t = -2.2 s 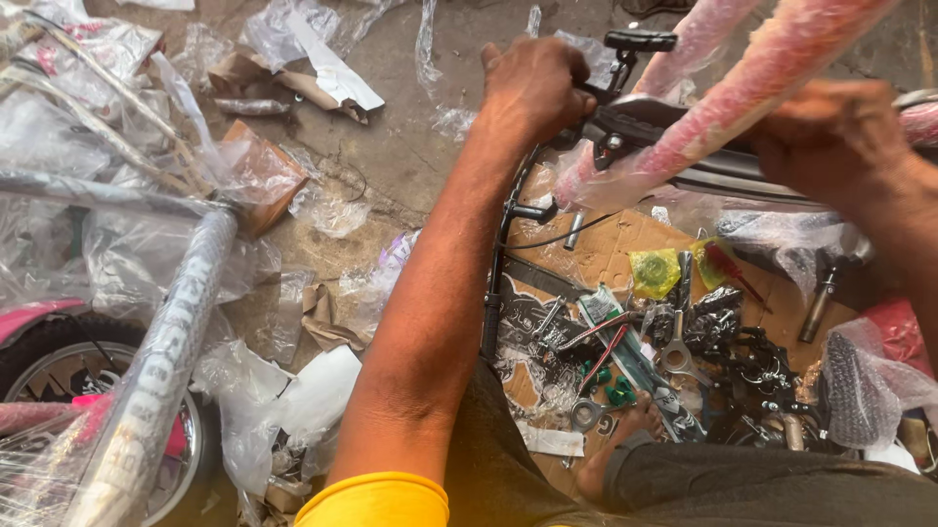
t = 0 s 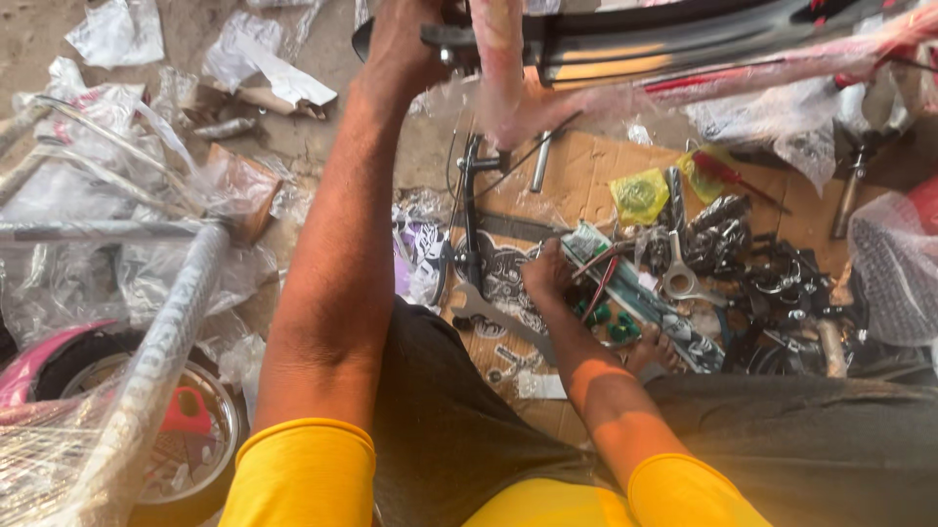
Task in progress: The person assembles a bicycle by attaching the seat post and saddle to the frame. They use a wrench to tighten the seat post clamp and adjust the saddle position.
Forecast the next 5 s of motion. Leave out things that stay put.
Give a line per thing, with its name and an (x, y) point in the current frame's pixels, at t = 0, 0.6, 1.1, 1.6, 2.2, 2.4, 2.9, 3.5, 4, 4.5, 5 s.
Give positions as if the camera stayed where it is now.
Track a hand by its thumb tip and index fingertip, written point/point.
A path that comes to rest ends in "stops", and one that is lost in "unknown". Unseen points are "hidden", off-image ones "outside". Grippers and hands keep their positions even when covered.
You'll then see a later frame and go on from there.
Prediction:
pink bubble-wrapped bicycle frame: (733, 81) (771, 55) (794, 53) (800, 55) (801, 56) (809, 56) (794, 56) (786, 57) (787, 57) (805, 55) (802, 56)
black mudguard with red marks: (645, 44) (668, 40) (671, 40) (668, 40) (668, 39) (673, 36) (662, 34) (655, 41) (657, 39) (665, 33) (663, 36)
small metal socket wrench: (544, 252) (545, 243) (529, 127) (531, 154) (532, 154) (534, 151) (530, 137) (531, 136) (530, 135) (534, 154) (534, 155)
left hand: (479, 37)/(465, 2) (487, 29)/(468, 16) (498, 30)/outside (500, 29)/outside (498, 23)/outside (494, 28)/(460, 2) outside outside outside outside outside
right hand: (528, 257)/(547, 238) (527, 245)/(540, 237) (530, 107)/(536, 77) (530, 134)/(530, 80) (527, 126)/(528, 105) (544, 118)/(542, 88) (524, 118)/(533, 72) (527, 120)/(536, 75) (539, 118)/(545, 71) (536, 115)/(527, 108) (545, 112)/(548, 67)

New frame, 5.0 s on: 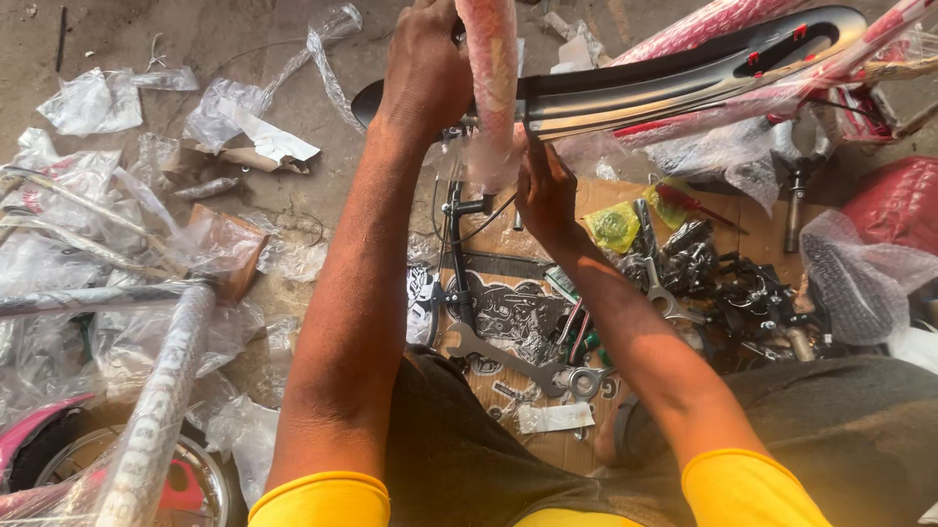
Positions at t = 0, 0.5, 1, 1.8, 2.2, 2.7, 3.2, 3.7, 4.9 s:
pink bubble-wrapped bicycle frame: (747, 105) (747, 110) (745, 111) (742, 113) (741, 109) (743, 102) (755, 102) (751, 102) (705, 105)
small metal socket wrench: (520, 198) (511, 179) (519, 197) (514, 184) (513, 183) (520, 187) (512, 187) (509, 190) hidden
right hand: (527, 159)/(529, 120) (515, 159)/(522, 118) (519, 162)/(512, 154) (518, 161)/(525, 122) (511, 160)/(505, 131) (522, 163)/(526, 121) (516, 166)/(520, 124) stops

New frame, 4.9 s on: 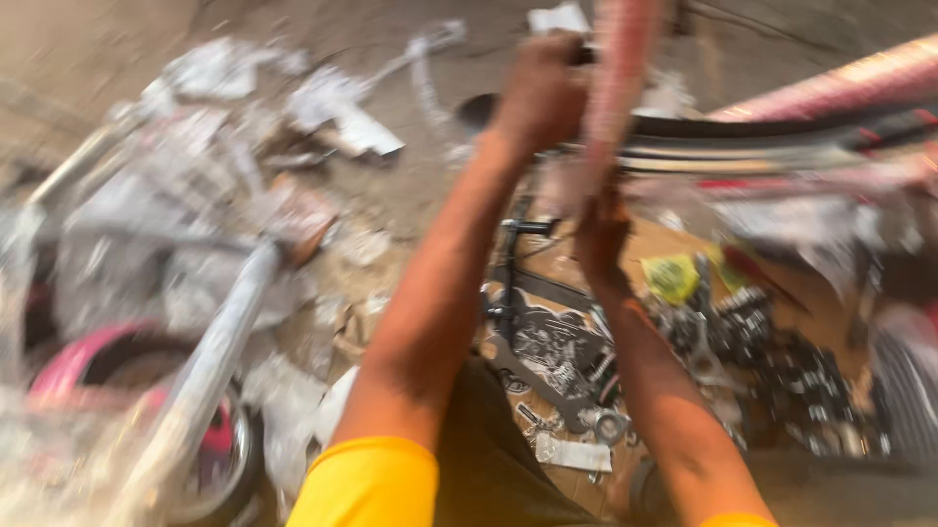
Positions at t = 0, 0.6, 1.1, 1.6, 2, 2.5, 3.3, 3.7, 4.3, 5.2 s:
pink bubble-wrapped bicycle frame: (806, 176) (717, 143) (676, 110) (639, 81) (677, 97) (696, 120) (638, 111) (652, 113) (715, 149) (655, 125)
black mudguard with red marks: (718, 146) (705, 146) (593, 139) (506, 133) (681, 153) (685, 144) (661, 151) (670, 149) (693, 145) (664, 158)
right hand: (589, 194)/(608, 159) (596, 190)/(599, 190) unknown

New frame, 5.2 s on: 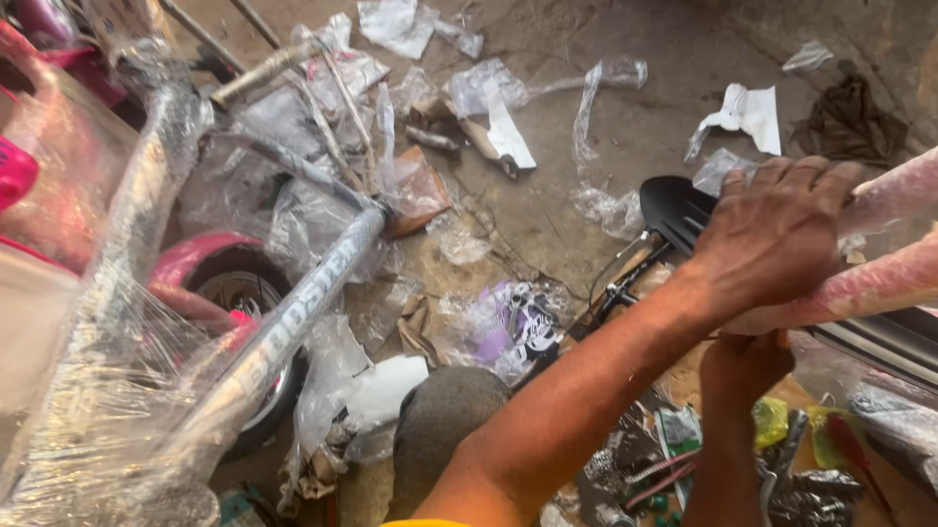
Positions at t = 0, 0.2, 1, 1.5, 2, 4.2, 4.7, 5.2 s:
pink bubble-wrapped bicycle frame: (879, 300) (930, 321) outside outside outside outside outside outside
black mudguard with red marks: (872, 340) (894, 345) outside outside outside (882, 300) (907, 328) (862, 272)
small metal socket wrench: hidden hidden hidden (710, 332) (731, 338) outside hidden hidden
left hand: (851, 212)/(858, 170) (818, 223)/(845, 193) (828, 217)/(813, 201) (810, 223)/(804, 209) (823, 225)/(819, 211) outside (849, 265)/(814, 248) (689, 117)/(673, 127)
right hand: (753, 310)/(752, 308) (760, 322)/(751, 315) (736, 326)/(755, 302) (714, 319)/(750, 289) (741, 314)/(717, 327) outside outside outside

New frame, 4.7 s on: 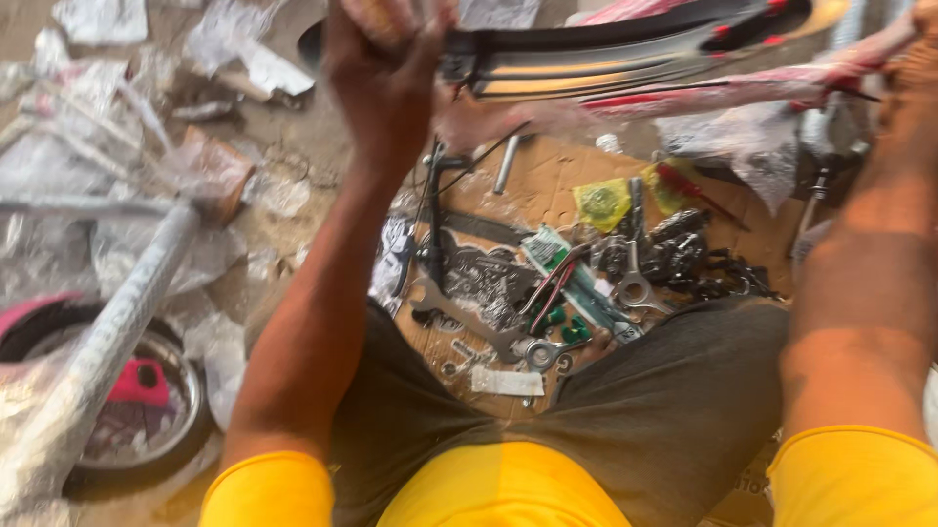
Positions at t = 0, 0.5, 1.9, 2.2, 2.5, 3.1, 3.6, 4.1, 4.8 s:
pink bubble-wrapped bicycle frame: (747, 85) (730, 80) (500, 130) (496, 126) (504, 130) (499, 135) (483, 106) (467, 100) (516, 110)
black mudguard with red marks: (579, 56) (528, 25) (146, 44) (159, 42) (173, 44) (214, 57) (256, 32) (212, 15) (222, 29)
small metal socket wrench: hidden hidden (694, 85) (712, 83) (602, 113) (429, 161) (252, 82) (231, 56) (558, 154)
strip of clear plastic wrap: hidden hidden (656, 120) (671, 115) (682, 123) hidden hidden hidden hidden
left hand: (432, 24)/(397, 25) outside (650, 180)/(677, 123) (646, 154)/(689, 104) (639, 154)/(655, 140) (210, 88)/(199, 85) (180, 50)/(151, 55) (189, 46)/(173, 48) (371, 140)/(359, 127)
right hand: (925, 2)/(921, 12) outside/(897, 10) (681, 111)/(669, 99) (717, 82)/(710, 68) (724, 87)/(708, 97) (446, 158)/(432, 148) (206, 106)/(204, 66) (191, 88)/(180, 39) (556, 172)/(543, 164)

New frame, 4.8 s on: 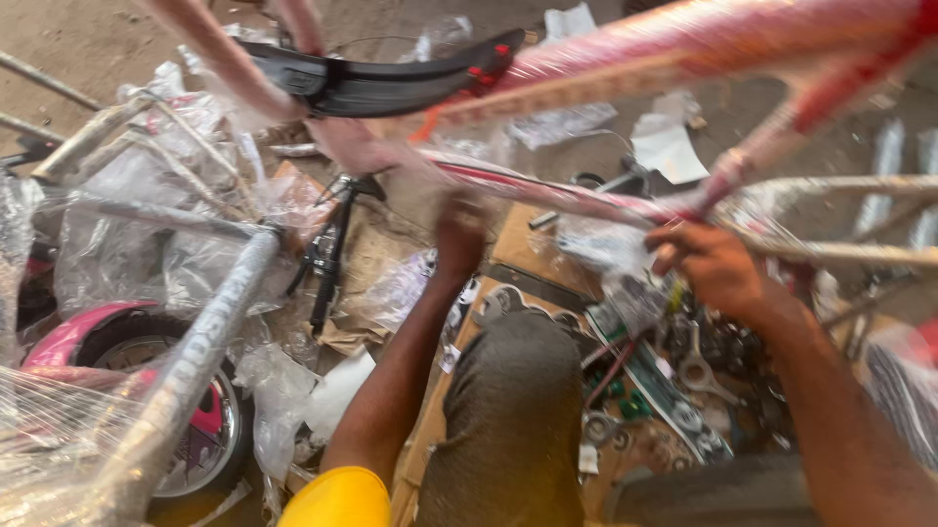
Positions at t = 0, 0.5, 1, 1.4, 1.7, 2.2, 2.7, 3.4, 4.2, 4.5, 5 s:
pink bubble-wrapped bicycle frame: (630, 190) (618, 201) (660, 187) (671, 166) (657, 172) (648, 169) (640, 198) (641, 185) stops
black mudguard with red marks: (381, 86) (360, 89) (436, 81) (386, 86) (364, 91) (357, 86) (364, 92) (417, 60) (359, 85) (374, 84) (390, 78)
small metal socket wrench: (667, 234) (843, 238) (854, 221) (829, 205) (819, 199) (834, 187) (839, 194) (846, 199) hidden hidden hidden
strip of clear plastic wrap: hidden (766, 238) (788, 217) (779, 204) (764, 213) (744, 228) (845, 428) (838, 207) hidden hidden hidden
brown paper tube wrapping: hidden hidden hidden hidden hidden hidden (798, 253) (798, 253) (770, 250) (767, 265) (791, 292)
left hand: (484, 198)/(472, 186) (728, 247)/(739, 229) (742, 246)/(753, 234) (735, 234)/(741, 226) (738, 230)/(733, 223) (711, 272)/(713, 273) outside outside/(899, 313) (740, 258)/(740, 238) (747, 284)/(741, 280) (776, 313)/(762, 314)
right hand: (665, 251)/(648, 242) (825, 246)/(823, 243) (840, 217)/(842, 204) (825, 208)/(826, 198) (809, 195)/(811, 184) (822, 190)/(822, 176) (814, 189)/(803, 186) (801, 198)/(802, 181) (803, 252)/(797, 235) (807, 256)/(802, 245) (794, 258)/(803, 255)

